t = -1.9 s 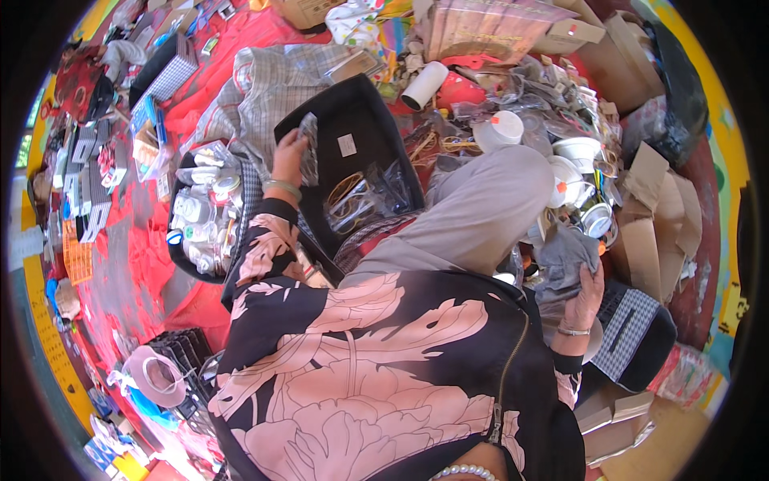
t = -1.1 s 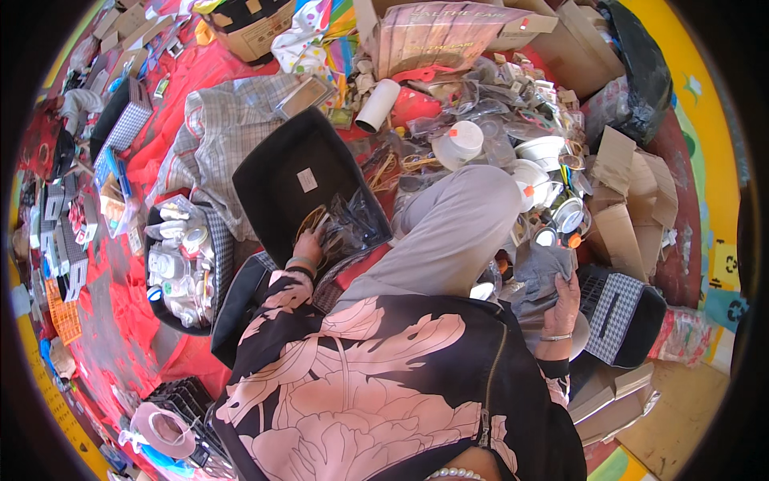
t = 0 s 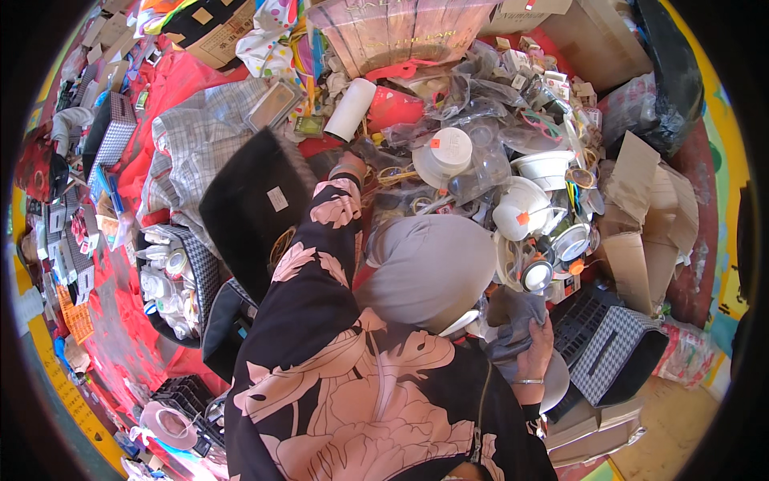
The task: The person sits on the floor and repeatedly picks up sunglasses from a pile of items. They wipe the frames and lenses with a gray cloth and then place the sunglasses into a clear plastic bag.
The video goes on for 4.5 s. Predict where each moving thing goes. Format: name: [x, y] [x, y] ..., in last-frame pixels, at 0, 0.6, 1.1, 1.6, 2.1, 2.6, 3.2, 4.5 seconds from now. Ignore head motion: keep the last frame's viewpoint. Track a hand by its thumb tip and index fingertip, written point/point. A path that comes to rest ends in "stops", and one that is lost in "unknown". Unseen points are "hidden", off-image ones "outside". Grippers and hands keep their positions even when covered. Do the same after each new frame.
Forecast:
gray cloth: [514, 320] [510, 318] [505, 317] [505, 316] [504, 318] [502, 317] [504, 321] [561, 407]
bagged sunglasses with large white tag: hidden hidden hidden [386, 196] [392, 182] [393, 174] [392, 164] hidden
yellow-framed sunglasses: [396, 174] [396, 174] [396, 174] [396, 174] [399, 171] [407, 176] [417, 183] [575, 347]
left hand: [360, 164]/[349, 157] [363, 204]/[346, 184] [370, 209]/[356, 179] [370, 200]/[364, 193] [397, 188]/[390, 168] [408, 183]/[387, 167] [408, 185]/[411, 180] [566, 379]/[585, 365]
right hand: [532, 319]/[537, 304] [525, 318]/[528, 303] [520, 318]/[524, 302] [520, 319]/[524, 302] [519, 318]/[523, 303] [518, 320]/[524, 305] [516, 325]/[520, 309] [501, 419]/[533, 427]

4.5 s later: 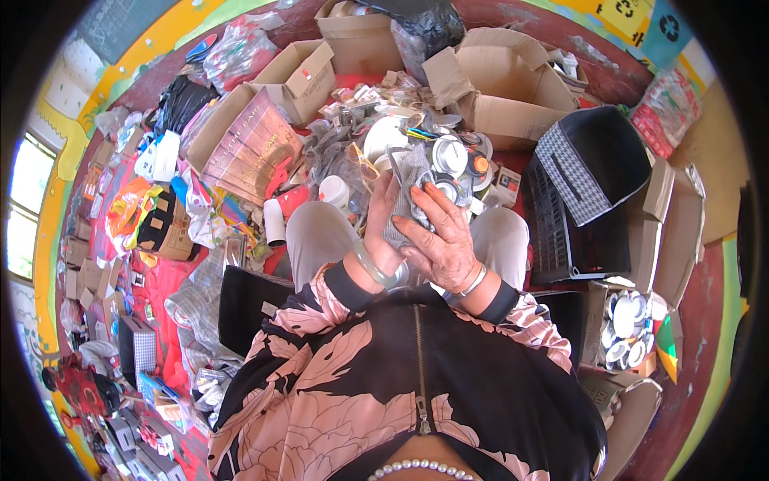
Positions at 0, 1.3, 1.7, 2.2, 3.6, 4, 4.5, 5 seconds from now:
gray cloth: [410, 192] [392, 247] [434, 227] [409, 254] [384, 203] [422, 232] [340, 193] [413, 198]
bagged sunglasses with large white tag: hidden [349, 181] [353, 182] [388, 195] [365, 167] [319, 183] [342, 196] [335, 188]
left hand: [404, 183]/[415, 167] [335, 171]/[349, 153] [336, 178]/[350, 157] [379, 187]/[388, 157] [356, 178]/[366, 156] [274, 172]/[302, 149] [312, 172]/[348, 152] [306, 171]/[329, 160]
right hand: [405, 250]/[400, 219] [406, 266]/[380, 252] [472, 192]/[449, 185] [417, 207]/[397, 181] [385, 197]/[392, 156] [420, 218]/[420, 193] [359, 217]/[336, 191] [423, 182]/[406, 152]

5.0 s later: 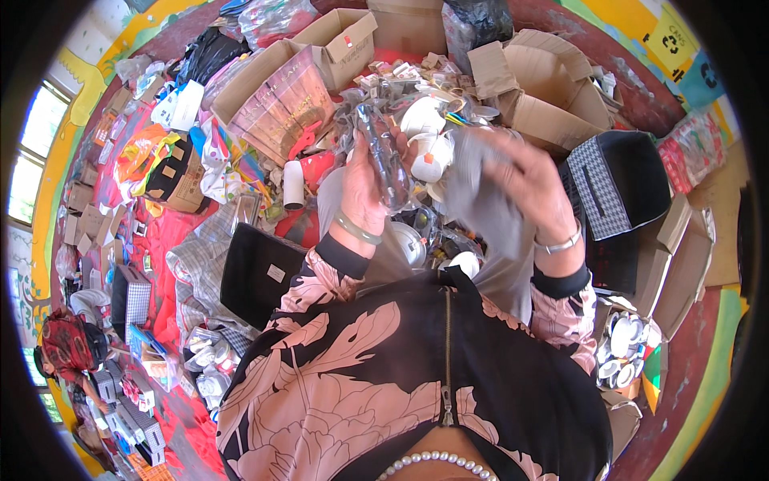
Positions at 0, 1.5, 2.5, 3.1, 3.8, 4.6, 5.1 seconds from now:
gray cloth: [475, 180] [461, 212] [489, 204] [493, 225] [492, 236] [476, 241] [475, 240]
bagged sunglasses with large white tag: [382, 156] [419, 171] [395, 173] [275, 309] hidden hidden hidden
left hand: [357, 133]/[382, 127] [415, 153]/[417, 138] [403, 191]/[390, 157] [272, 304]/[272, 302] [340, 267]/[330, 264] [343, 202]/[339, 204] [351, 203]/[349, 208]
right hand: [487, 167]/[474, 134] [473, 184]/[482, 164] [509, 169]/[494, 168] [499, 195]/[491, 199] [494, 206]/[489, 213] [482, 209]/[479, 212] [481, 213]/[478, 214]

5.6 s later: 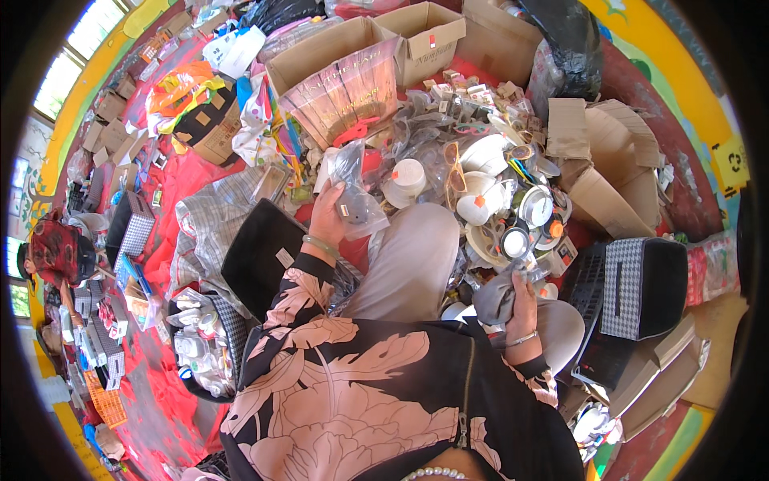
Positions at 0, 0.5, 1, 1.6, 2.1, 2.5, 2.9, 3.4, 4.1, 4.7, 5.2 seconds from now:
gray cloth: [496, 296] [538, 275] [491, 313] [593, 259] [462, 313] [565, 289] [471, 270] [527, 266] [517, 272] [485, 243] [458, 329]
dark sunglasses in clear plastic bag: [354, 192] [448, 237] [513, 298] [487, 297] [467, 239] [465, 248] [469, 262] [493, 268] [496, 284] [466, 283] [456, 236]
left hand: [342, 185]/[349, 170] [425, 210]/[452, 212] [494, 321]/[515, 292] [488, 288]/[500, 288] [461, 225]/[480, 234] [459, 220]/[479, 223] [464, 256]/[483, 247] [492, 253]/[504, 220] [500, 260]/[517, 258] [468, 229]/[491, 238] [441, 201]/[475, 218]
right hand: [516, 272]/[513, 269] [561, 280]/[569, 254] [490, 325]/[487, 316] [604, 253]/[618, 231] [457, 333]/[435, 322] [583, 299]/[603, 257] [468, 301]/[468, 275] [544, 274]/[544, 239] [533, 266]/[538, 247] [487, 264]/[495, 240] [471, 346]/[459, 320]

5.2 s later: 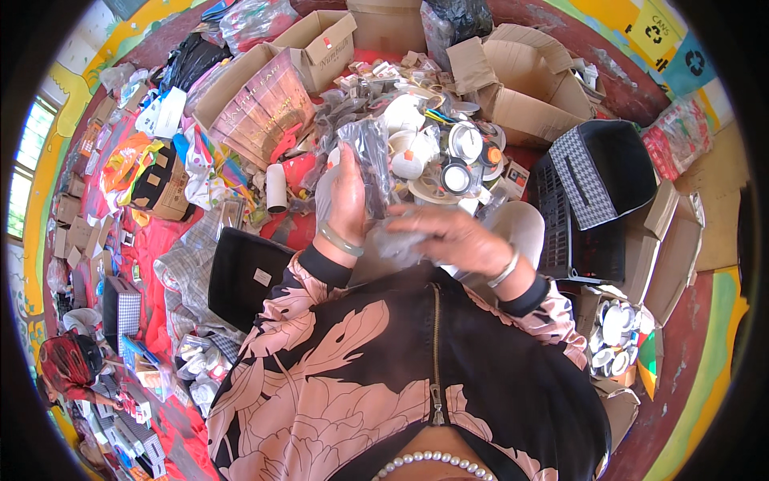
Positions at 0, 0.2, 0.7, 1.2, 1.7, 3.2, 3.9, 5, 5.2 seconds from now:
gray cloth: [399, 238] [441, 156] [409, 194] [406, 132] [402, 224] [424, 230] [437, 227] [455, 225] [452, 207]
dark sunglasses in clear plastic bag: [370, 168] [392, 178] [382, 183] [394, 183] [346, 162] [216, 257] [282, 287] hidden hidden
left hand: [344, 143]/[382, 148] [364, 144]/[398, 152] [362, 150]/[390, 143] [372, 147]/[392, 146] [319, 146]/[340, 137] [195, 248]/[202, 236] [279, 297]/[271, 286] [268, 232]/[268, 228] [325, 125]/[323, 131]
right hand: [421, 253]/[393, 228] [447, 127]/[446, 106] [415, 203]/[398, 179] [430, 144]/[419, 116] [412, 229]/[397, 222] [438, 224]/[415, 210] [445, 221]/[431, 204] [462, 210]/[457, 196] [465, 193]/[459, 183]

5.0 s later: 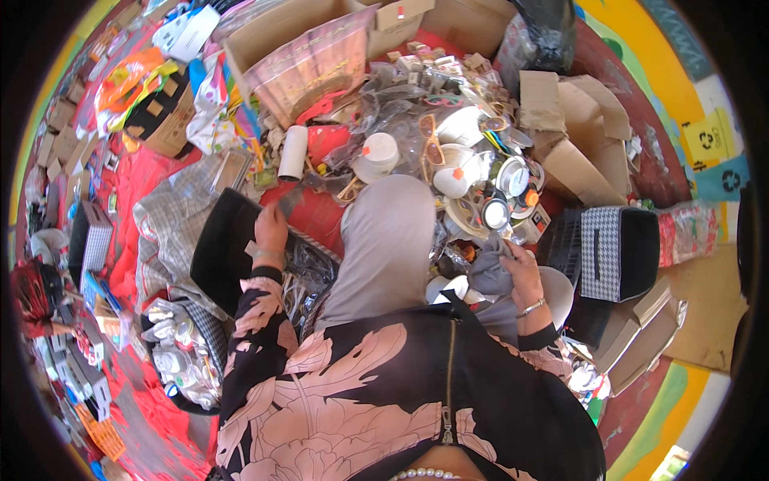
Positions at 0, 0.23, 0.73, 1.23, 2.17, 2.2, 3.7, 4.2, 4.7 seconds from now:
gray cloth: [489, 269] [492, 252] [499, 253] [523, 238] [567, 258] [568, 258] [528, 314] [473, 253] [570, 232]
yellow-framed sunglasses: [430, 141] [430, 141] [411, 137] [468, 153] [514, 206] [518, 210] [490, 214] [491, 204] [489, 218]
left hand: [279, 208]/[278, 203] [387, 113]/[379, 115] [419, 147]/[413, 148] [460, 145]/[478, 139] [499, 195]/[518, 195] [500, 200]/[520, 200] [459, 183]/[492, 191] [445, 181]/[489, 190] [476, 185]/[498, 185]
right hand: [501, 259]/[500, 241] [510, 243]/[507, 229] [514, 248]/[511, 235] [537, 238]/[539, 222] [590, 271]/[589, 249] [591, 270]/[590, 248] [542, 309]/[542, 284] [482, 285]/[480, 273] [580, 242]/[602, 205]

